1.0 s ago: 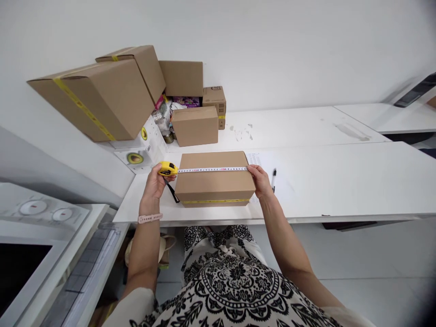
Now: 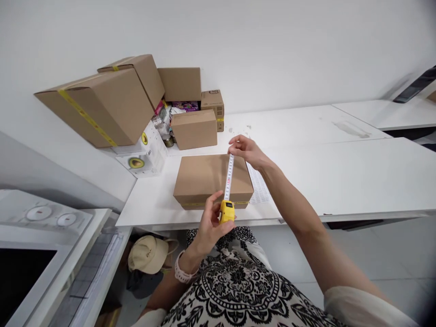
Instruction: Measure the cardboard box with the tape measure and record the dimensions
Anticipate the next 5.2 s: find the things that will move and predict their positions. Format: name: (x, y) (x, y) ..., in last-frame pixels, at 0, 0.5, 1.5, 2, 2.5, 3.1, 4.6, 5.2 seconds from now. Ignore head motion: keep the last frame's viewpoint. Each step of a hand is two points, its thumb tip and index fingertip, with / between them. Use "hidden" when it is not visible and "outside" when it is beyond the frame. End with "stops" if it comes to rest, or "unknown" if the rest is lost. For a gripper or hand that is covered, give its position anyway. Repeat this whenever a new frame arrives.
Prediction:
yellow tape measure: (228, 212) (229, 227) (234, 223) (234, 223) (233, 222) (234, 224) (224, 222) (208, 218)
left hand: (233, 221)/(223, 195) (236, 235)/(233, 213) (237, 230)/(235, 209) (237, 230)/(234, 209) (237, 231)/(234, 209) (237, 231)/(234, 209) (227, 230)/(227, 210) (211, 229)/(209, 204)
right hand: (229, 150)/(231, 144) (216, 154)/(220, 153) (216, 154)/(223, 155) (217, 155)/(223, 155) (219, 155)/(223, 155) (217, 155)/(223, 155) (219, 154)/(223, 152) (248, 145)/(245, 149)

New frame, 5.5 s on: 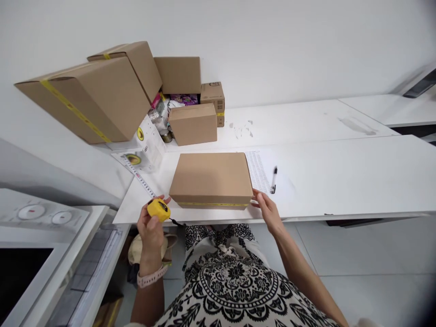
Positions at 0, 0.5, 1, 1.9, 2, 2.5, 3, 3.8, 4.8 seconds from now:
cardboard box with yellow tape: (211, 180) (216, 179) (207, 162) stops
yellow tape measure: (159, 210) (157, 199) (204, 194) (203, 187) (204, 189) (204, 190) (203, 191) stops
left hand: (161, 213)/(158, 202) (150, 207)/(159, 185) (204, 198)/(208, 184) (201, 187)/(206, 180) (202, 189)/(207, 181) (204, 190)/(207, 182) (202, 192)/(207, 182) stops
right hand: (258, 193)/(250, 190) (254, 176)/(255, 170) (240, 139)/(237, 136) (218, 140)/(211, 139) (217, 139)/(211, 138) (214, 134)/(215, 142) stops

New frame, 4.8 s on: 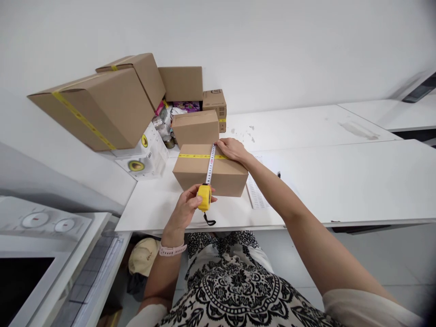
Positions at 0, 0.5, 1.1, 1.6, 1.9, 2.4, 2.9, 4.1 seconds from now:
cardboard box with yellow tape: (211, 169) (211, 169) (211, 169) (211, 169) (211, 169) (211, 169) (213, 166) (212, 148)
yellow tape measure: (204, 197) (205, 194) (206, 186) (208, 193) (217, 226) (224, 218) (177, 187) (212, 182)
black pen: (279, 174) (279, 174) (279, 174) (279, 174) (279, 174) (279, 174) (279, 174) (285, 187)
left hand: (203, 198)/(208, 189) (205, 195)/(210, 185) (205, 186)/(210, 179) (209, 198)/(212, 180) (212, 240)/(218, 211) (221, 219)/(226, 205) (172, 180)/(179, 178) (211, 173)/(216, 174)
right hand: (217, 141)/(217, 149) (217, 141)/(217, 148) (217, 142)/(217, 148) (217, 138)/(214, 134) (240, 183)/(238, 176) (251, 208)/(244, 203) (237, 185)/(243, 170) (276, 179)/(279, 177)

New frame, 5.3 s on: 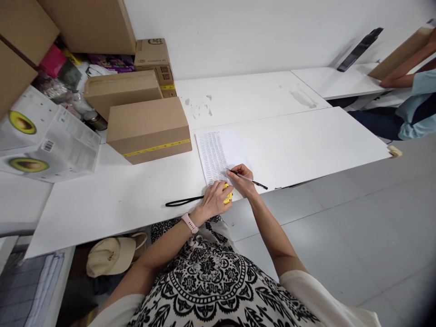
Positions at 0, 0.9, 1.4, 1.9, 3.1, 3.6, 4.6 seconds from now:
black pen: (248, 179) (250, 172) (249, 172) (250, 171) stops
right hand: (228, 172)/(233, 172) (231, 173)/(239, 177) (232, 173)/(238, 177) (232, 173)/(239, 177) (235, 173)/(241, 176) stops

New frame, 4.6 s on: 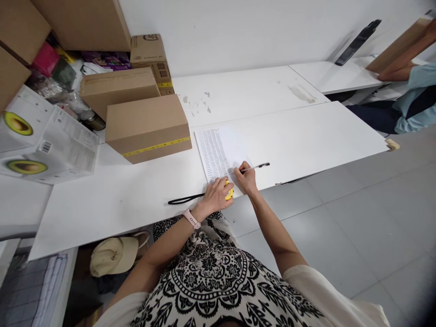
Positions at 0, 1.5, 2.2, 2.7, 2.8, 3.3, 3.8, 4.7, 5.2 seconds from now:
cardboard box with yellow tape: (149, 128) (150, 139) (137, 162) stops
yellow tape measure: (229, 191) (98, 168) (117, 194) (74, 177) (74, 175) (77, 171) (78, 172) (80, 173) (67, 197)
black pen: (253, 167) (223, 185) stops
left hand: (230, 196)/(233, 186) (87, 159)/(103, 152) (114, 200)/(128, 157) (76, 164)/(100, 165) (80, 162)/(101, 165) (86, 161)/(97, 165) (90, 163)/(100, 167) (101, 170)/(100, 168) (102, 180)/(101, 183)
right hand: (237, 170)/(243, 173) (183, 128)/(183, 124) (123, 191)/(141, 190) (185, 125)/(193, 129) (184, 127)/(192, 132) (188, 130)/(195, 134) (185, 130)/(194, 133) (185, 130)/(194, 133) (188, 115)/(198, 123)

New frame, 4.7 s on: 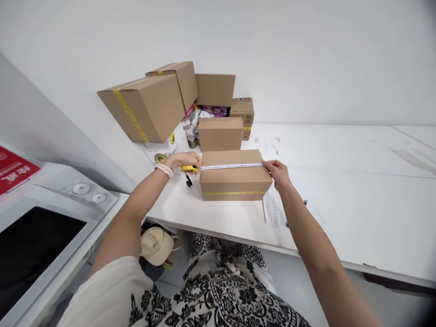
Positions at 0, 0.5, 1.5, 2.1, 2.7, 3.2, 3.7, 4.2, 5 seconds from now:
cardboard box with yellow tape: (234, 174) (234, 174) (234, 174) (234, 174) (234, 174) (234, 174) (234, 174) (234, 174) (237, 191)
yellow tape measure: (189, 169) (188, 180) (235, 215) (239, 209) (239, 217) (239, 216) (236, 202) (222, 237) (191, 207)
left hand: (201, 171)/(200, 170) (205, 178)/(202, 179) (242, 197)/(238, 199) (241, 194)/(246, 191) (244, 198)/(241, 190) (244, 197)/(240, 190) (241, 183)/(239, 187) (228, 213)/(224, 217) (202, 184)/(195, 188)
right hand: (262, 162)/(268, 166) (281, 153)/(284, 160) unknown

